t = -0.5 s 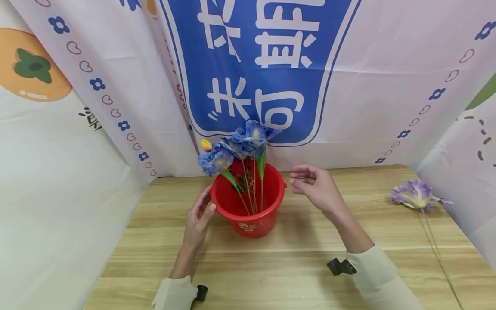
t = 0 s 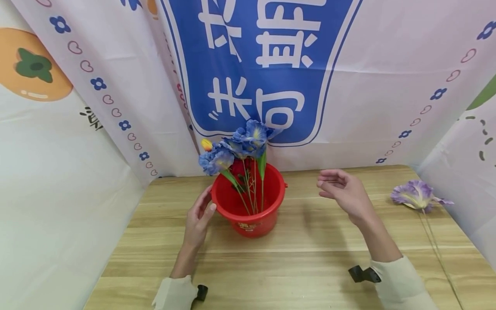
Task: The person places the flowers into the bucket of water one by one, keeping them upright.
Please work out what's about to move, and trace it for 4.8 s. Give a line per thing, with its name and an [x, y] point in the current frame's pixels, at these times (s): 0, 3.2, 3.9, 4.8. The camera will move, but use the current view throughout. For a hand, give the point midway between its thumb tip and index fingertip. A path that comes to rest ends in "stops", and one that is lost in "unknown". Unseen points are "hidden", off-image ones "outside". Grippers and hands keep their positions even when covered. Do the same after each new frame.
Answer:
purple artificial flower: [418, 197] hidden [378, 154] [337, 138]

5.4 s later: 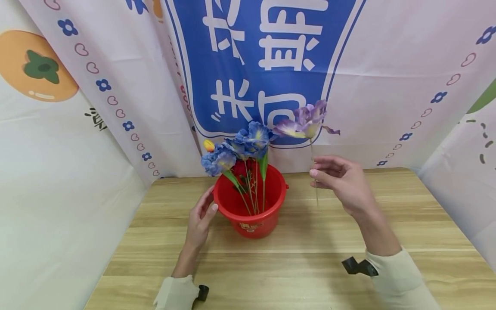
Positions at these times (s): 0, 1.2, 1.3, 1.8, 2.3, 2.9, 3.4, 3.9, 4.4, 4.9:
purple artificial flower: [307, 125] [244, 122] [240, 121] [226, 113] [229, 108] [232, 116] [236, 134] [237, 139] stops
right hand: [304, 168] [244, 163] [240, 162] [230, 153] [232, 146] [234, 153] [238, 166] [240, 171] [240, 170] [246, 171]

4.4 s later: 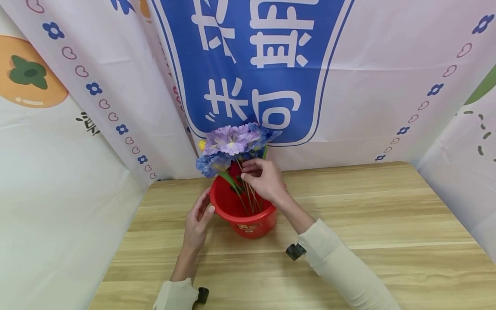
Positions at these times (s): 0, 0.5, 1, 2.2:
right hand: [235, 171] [242, 171] [250, 174] [319, 184]

